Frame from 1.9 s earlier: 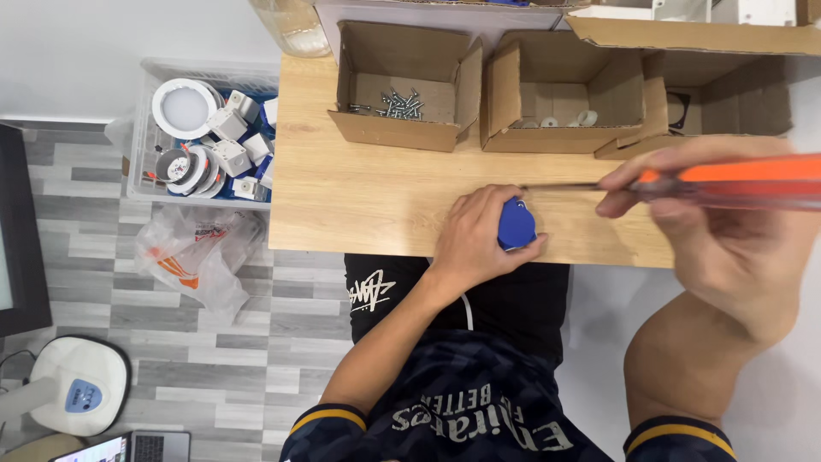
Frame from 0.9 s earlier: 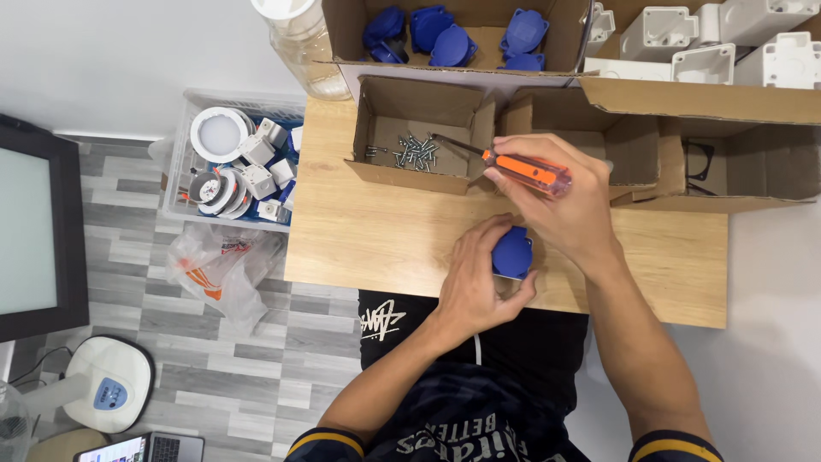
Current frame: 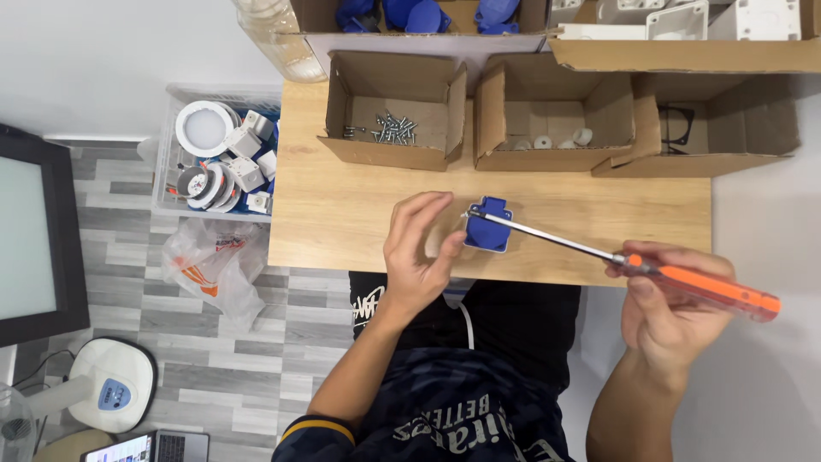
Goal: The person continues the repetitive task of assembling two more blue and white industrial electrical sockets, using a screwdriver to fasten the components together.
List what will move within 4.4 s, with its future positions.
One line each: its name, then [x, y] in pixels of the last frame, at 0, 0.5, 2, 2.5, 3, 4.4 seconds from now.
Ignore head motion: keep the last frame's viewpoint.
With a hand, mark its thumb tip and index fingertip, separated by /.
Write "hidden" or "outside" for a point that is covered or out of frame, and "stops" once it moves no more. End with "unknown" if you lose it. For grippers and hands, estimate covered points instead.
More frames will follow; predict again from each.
orange-handled screwdriver: [635, 263] [596, 282] [591, 315] [658, 311] [682, 306] [595, 191]
small silver screw: [467, 212] [447, 249] [449, 277] [507, 324] [546, 277] [541, 230]
left hand: [462, 239]/[450, 204] [454, 257]/[453, 248] [450, 281]/[455, 279] [512, 338]/[521, 329] [473, 279]/[516, 244] [507, 274]/[507, 223]
right hand: [641, 283]/[675, 266] [606, 306]/[628, 283] [609, 350]/[611, 320] [635, 319]/[686, 292] [754, 336]/[738, 276] [601, 209]/[662, 127]

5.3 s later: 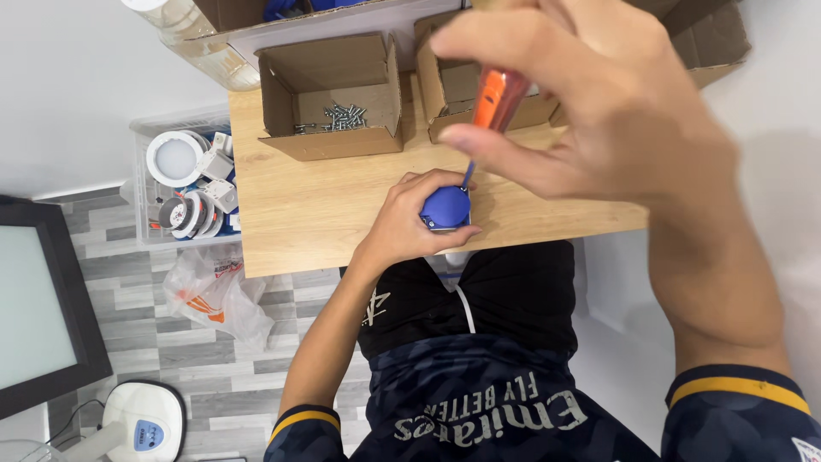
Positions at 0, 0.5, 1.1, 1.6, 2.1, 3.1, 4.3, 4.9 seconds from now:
orange-handled screwdriver: [488, 118] [497, 123] [501, 144] [496, 121] [494, 146] [488, 139] [476, 131] [487, 131]
right hand: [450, 137]/[457, 62] [448, 128]/[458, 49] [545, 146]/[459, 89] [430, 96]/[457, 47] [532, 151]/[458, 106] [501, 144]/[464, 88] [414, 141]/[451, 63] [475, 156]/[459, 63]

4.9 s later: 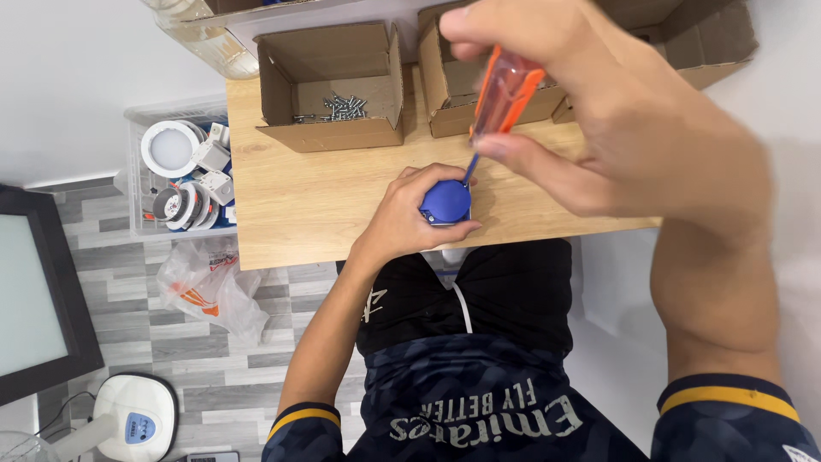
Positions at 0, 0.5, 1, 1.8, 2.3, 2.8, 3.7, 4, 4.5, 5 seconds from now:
orange-handled screwdriver: [494, 118] [488, 128] [496, 116] [500, 123] [479, 104] [480, 116] [485, 130] [491, 132] [493, 131] [491, 139]
small silver screw: [464, 184] [476, 186] [474, 185] [485, 181] [481, 181] [479, 178] [482, 182] [483, 183] [484, 184] hidden
right hand: [480, 144]/[468, 44] [441, 141]/[455, 68] [419, 125]/[485, 39] [461, 150]/[483, 61] [418, 119]/[453, 9] [448, 156]/[438, 63] [456, 172]/[456, 83] [444, 142]/[463, 74] [467, 148]/[463, 88] [451, 144]/[469, 87]

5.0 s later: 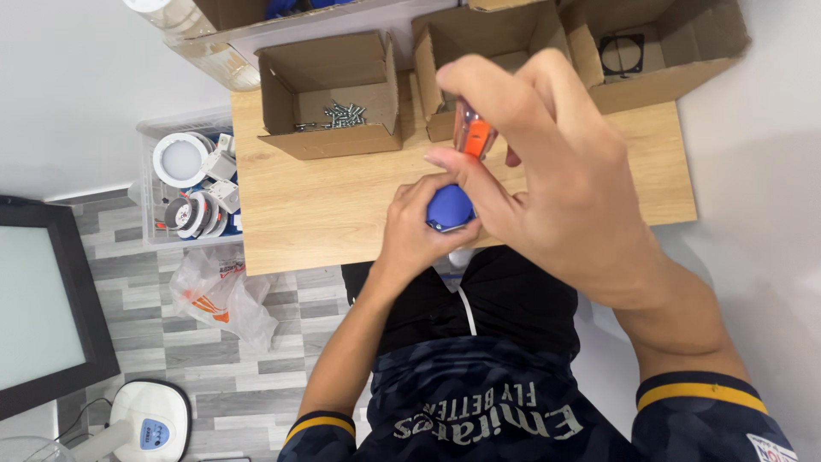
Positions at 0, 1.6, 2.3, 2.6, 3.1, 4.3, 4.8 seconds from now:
orange-handled screwdriver: [473, 141] [659, 225] [402, 118] [398, 110] [484, 110] [531, 144] [536, 171]
small silver screw: hidden hidden hidden [318, 91] [345, 90] [370, 102] [367, 127]
left hand: [481, 228]/[461, 185] [475, 203]/[453, 175] [482, 215]/[455, 183] [485, 220]/[459, 182] [471, 227]/[440, 179] [371, 113]/[379, 90] [370, 138]/[377, 112]
right hand: [437, 147]/[450, 92] [655, 212]/[630, 242] [408, 154]/[414, 120] [418, 129]/[414, 107] [513, 138]/[546, 110] [559, 173]/[605, 152] [571, 204]/[618, 184]

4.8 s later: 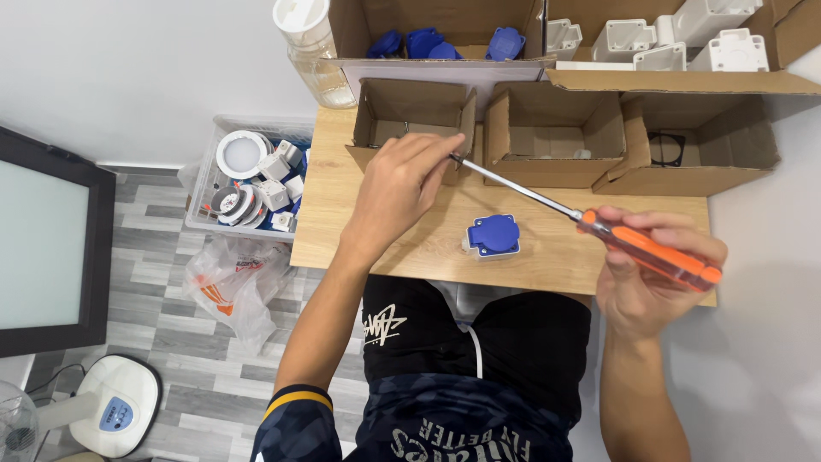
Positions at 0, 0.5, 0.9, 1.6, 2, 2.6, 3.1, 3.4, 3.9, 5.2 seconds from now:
orange-handled screwdriver: [593, 222] [607, 281] [605, 292] [616, 330] [587, 325] [659, 338] [688, 348] [676, 308] [624, 234] [572, 194]
small silver screw: [454, 157] [443, 220] [443, 229] [446, 254] [443, 276] [472, 288] [505, 301] [529, 310] [518, 265] [515, 255]
left hand: [448, 166]/[463, 147] [447, 227]/[454, 218] [446, 239]/[452, 226] [449, 262]/[458, 251] [451, 279]/[453, 267] [500, 312]/[508, 296] [537, 304]/[547, 288] [491, 290]/[531, 232] [512, 290]/[512, 230] [516, 288]/[516, 242]
right hand: [620, 255]/[666, 246] [647, 320]/[697, 303] [640, 326]/[695, 319] [654, 372]/[710, 370] [612, 348]/[708, 343] [678, 348]/[810, 321] [726, 371]/outside [697, 323]/outside [623, 228]/[720, 182] [524, 175]/[592, 112]

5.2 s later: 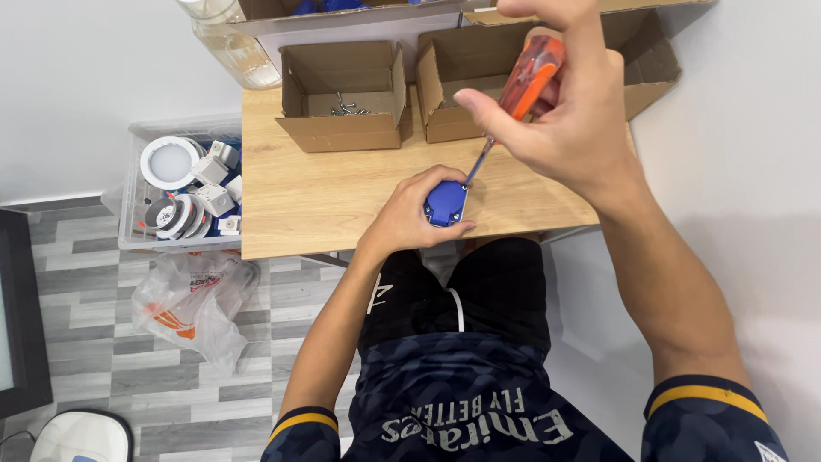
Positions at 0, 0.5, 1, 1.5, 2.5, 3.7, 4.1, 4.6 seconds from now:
right hand: [460, 105]/[512, 22] [528, 113]/[502, 40] [479, 100]/[505, 46] [507, 132]/[496, 62] [504, 124]/[486, 36] [482, 107]/[482, 49] [484, 131]/[493, 65] [470, 95]/[486, 69]

